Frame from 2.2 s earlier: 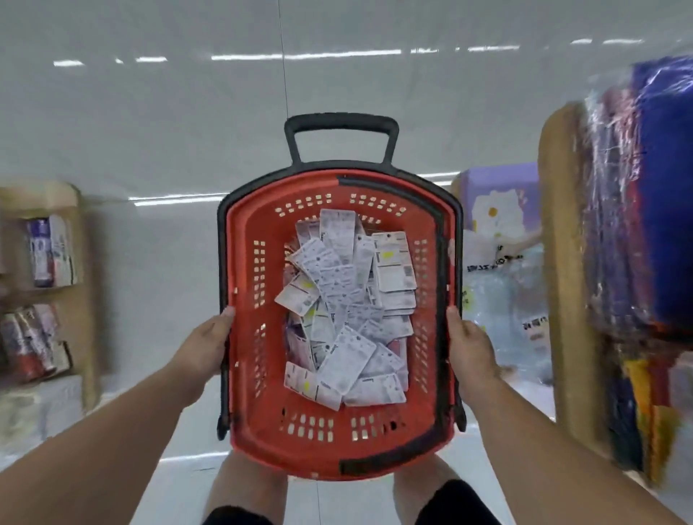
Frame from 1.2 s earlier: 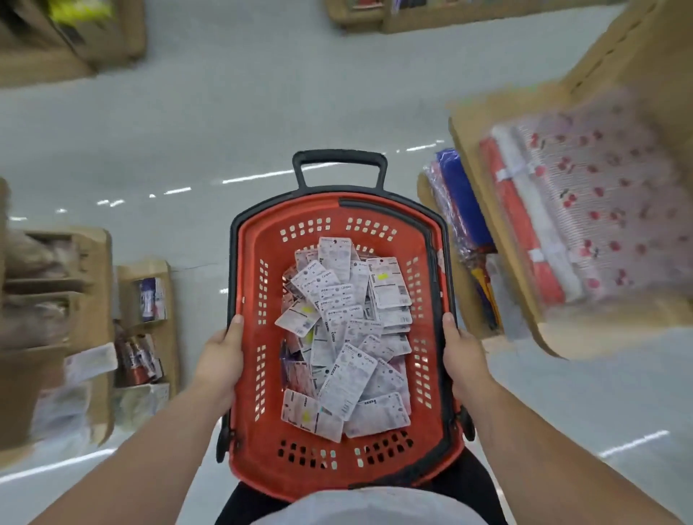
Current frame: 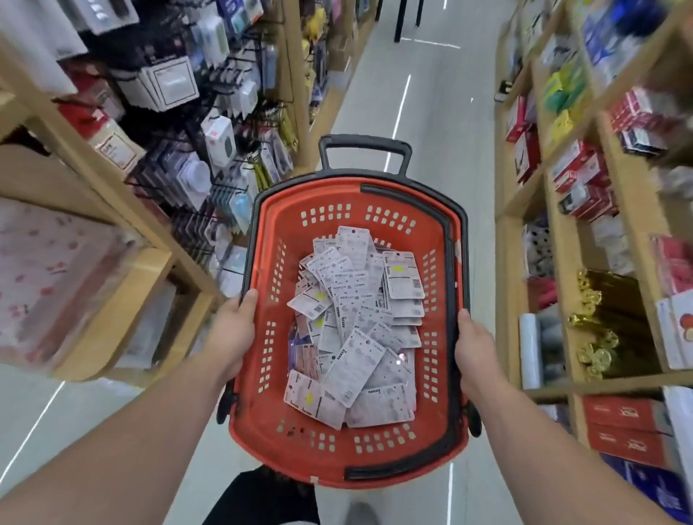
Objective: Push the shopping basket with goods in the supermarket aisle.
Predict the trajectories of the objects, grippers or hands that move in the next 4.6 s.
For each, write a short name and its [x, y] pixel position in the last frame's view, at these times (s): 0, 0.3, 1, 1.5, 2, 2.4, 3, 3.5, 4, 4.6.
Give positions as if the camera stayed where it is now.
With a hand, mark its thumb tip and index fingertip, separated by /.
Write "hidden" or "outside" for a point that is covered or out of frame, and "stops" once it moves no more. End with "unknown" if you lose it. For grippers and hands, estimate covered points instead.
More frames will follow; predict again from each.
red shopping basket: [353, 327] [383, 176] [432, 22] outside outside outside outside outside outside outside
left hand: [252, 287]/[264, 305] [299, 134]/[309, 154] [375, 0]/[381, 18] outside outside outside outside outside outside outside
right hand: [463, 309]/[440, 329] [488, 174]/[465, 192] [500, 26]/[482, 43] outside outside outside outside outside outside outside

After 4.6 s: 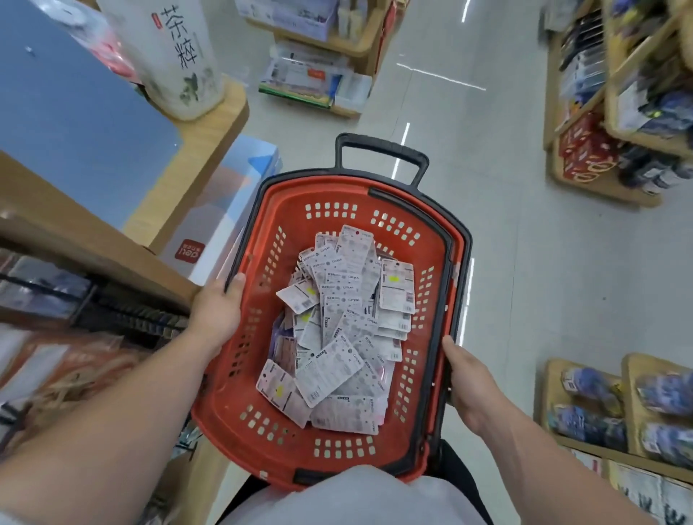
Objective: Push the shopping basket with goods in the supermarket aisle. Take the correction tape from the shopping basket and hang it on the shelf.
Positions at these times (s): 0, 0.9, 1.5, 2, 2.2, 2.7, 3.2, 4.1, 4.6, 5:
red shopping basket: [338, 327] [344, 307] stops
lavender correction tape pack: hidden hidden [291, 370] [285, 480] [282, 488] [295, 440] [277, 485] hidden hidden hidden
lavender correction tape pack: hidden hidden hidden hidden hidden [322, 400] [298, 460] [276, 506] hidden hidden
lavender correction tape pack: hidden hidden hidden hidden hidden hidden hidden [314, 415] [287, 463] [255, 512]
left hand: [239, 268]/[242, 284] [352, 394]/[310, 355] [307, 370]/[306, 371] [273, 466]/[274, 454] [269, 478]/[268, 465] [288, 429]/[287, 420] [302, 459]/[282, 461] [280, 498]/[260, 508] [281, 456]/[264, 452] [252, 502]/[232, 508]
right hand: [445, 333]/[420, 347] [408, 311]/[413, 301] [372, 337]/[356, 332] [372, 372]/[343, 385] [355, 377]/[352, 375] [292, 383]/[303, 384] [260, 436]/[271, 433] [314, 410]/[323, 399] [267, 436]/[294, 427] [272, 389]/[282, 378]

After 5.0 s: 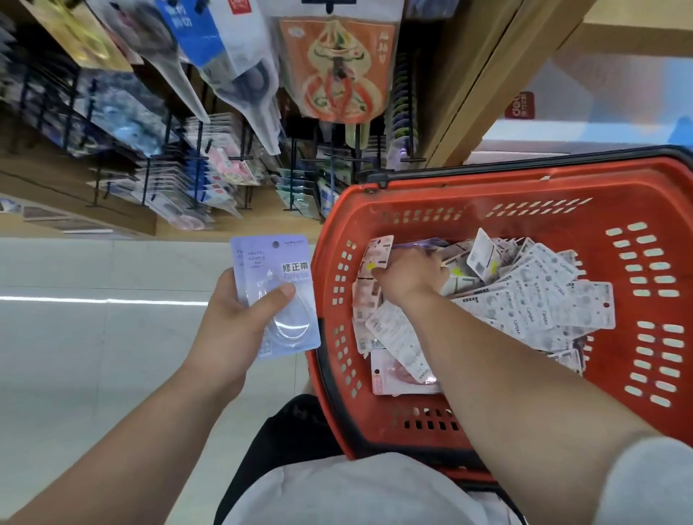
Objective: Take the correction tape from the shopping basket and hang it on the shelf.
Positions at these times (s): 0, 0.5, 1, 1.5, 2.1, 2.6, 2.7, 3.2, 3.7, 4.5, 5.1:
lavender correction tape pack: [278, 294] [360, 297] [406, 309] [379, 297] [335, 282] [368, 282] [366, 280] hidden hidden hidden hidden
white and purple correction tape pack: [374, 265] [395, 290] [459, 311] [421, 322] [373, 313] [401, 321] [402, 320] [405, 328] [341, 298] [284, 301] [62, 334]
lavender correction tape pack: hidden hidden hidden hidden [433, 335] [456, 319] [457, 316] [459, 323] [390, 319] [342, 319] [183, 334]
lavender correction tape pack: hidden hidden hidden hidden hidden hidden hidden hidden hidden [403, 313] [348, 329]
left hand: [287, 288]/[276, 270] [378, 288]/[364, 266] [440, 301]/[429, 273] [428, 328]/[418, 294] [381, 318]/[359, 274] [413, 326]/[389, 276] [410, 324]/[390, 274] [422, 325]/[433, 301] [394, 323]/[383, 269] [343, 321]/[320, 260] [161, 359]/[160, 278]
right hand: [375, 264]/[386, 271] [415, 276]/[410, 287] [450, 305]/[462, 276] [491, 297]/[489, 285] [447, 333]/[458, 310] [485, 321]/[451, 306] [481, 332]/[461, 310] [467, 273]/[446, 286] [411, 271]/[394, 282] [418, 317]/[398, 298] [350, 254]/[357, 272]

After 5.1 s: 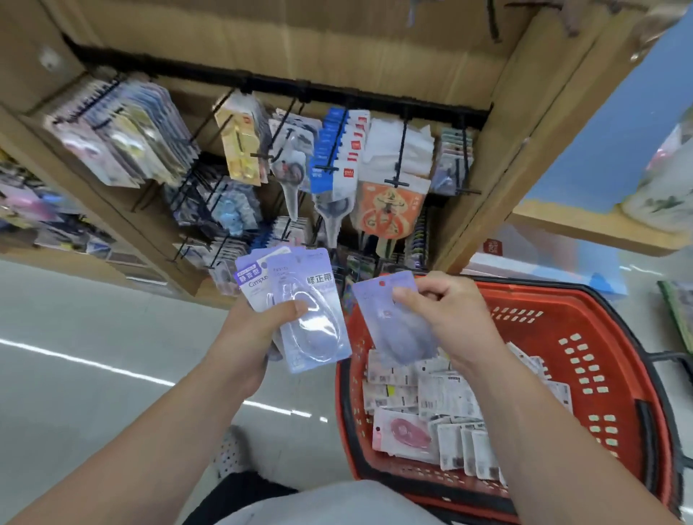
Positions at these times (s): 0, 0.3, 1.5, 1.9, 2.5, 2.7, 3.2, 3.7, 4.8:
white and purple correction tape pack: [260, 294] [94, 249] outside outside outside outside outside outside outside
lavender correction tape pack: [310, 310] [158, 273] outside outside outside outside outside outside outside
lavender correction tape pack: [395, 318] [235, 284] outside outside outside outside outside outside hidden
left hand: [307, 312]/[300, 284] [137, 274]/[150, 239] outside outside outside outside outside outside outside
right hand: [395, 291]/[398, 300] [260, 257]/[261, 274] outside outside outside outside outside outside outside

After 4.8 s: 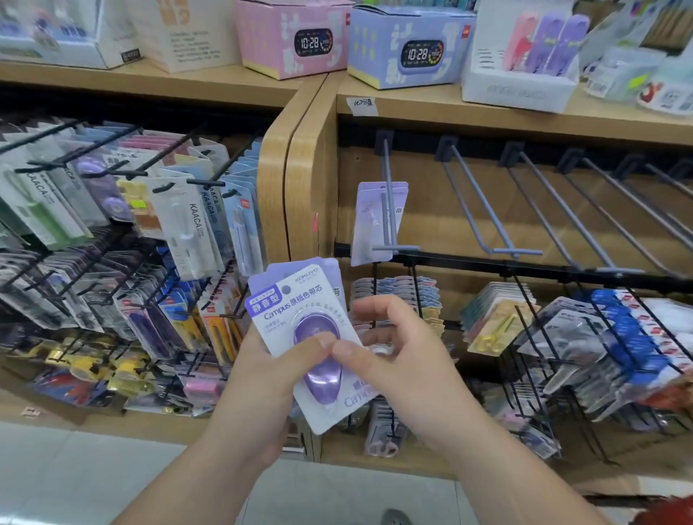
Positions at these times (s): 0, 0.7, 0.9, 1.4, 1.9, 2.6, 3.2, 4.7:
lavender correction tape pack: hidden hidden hidden hidden hidden hidden [333, 321] [367, 311]
lavender correction tape pack: hidden [353, 339] [390, 335] [461, 321] [431, 319] [415, 319] [390, 311] [381, 225]
white and purple correction tape pack: [314, 349] [440, 322] [476, 321] [505, 309] [489, 296] [448, 219] stops
left hand: [335, 347]/[327, 308] [369, 340]/[353, 300] [396, 338]/[382, 299] [455, 322]/[429, 287] [428, 318]/[395, 289] [407, 324]/[386, 290] [360, 313]/[346, 289] [339, 309]/[330, 286]
right hand: [328, 345]/[344, 314] [439, 337]/[445, 320] [475, 341]/[483, 321] [510, 330]/[521, 310] [495, 316]/[503, 302] [452, 275]/[469, 257] [390, 343]/[389, 323] [361, 340]/[360, 310]

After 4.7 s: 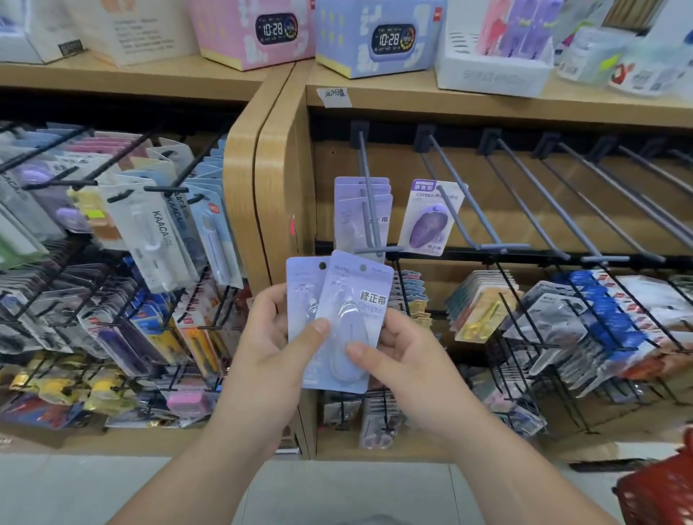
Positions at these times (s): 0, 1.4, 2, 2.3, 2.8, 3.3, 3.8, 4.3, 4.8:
lavender correction tape pack: [306, 320] [351, 297] [350, 266] [357, 244] [360, 236] hidden hidden hidden hidden
lavender correction tape pack: [353, 316] [401, 286] [393, 250] [384, 237] hidden hidden hidden hidden hidden
left hand: [323, 317]/[312, 292] [333, 305]/[339, 297] [337, 271]/[341, 276] [345, 255]/[350, 259] [420, 339]/[409, 337] outside outside outside outside
right hand: [349, 347]/[346, 315] [411, 301]/[407, 291] [402, 275]/[397, 266] [384, 265]/[380, 262] [504, 353]/[500, 347] outside outside outside outside

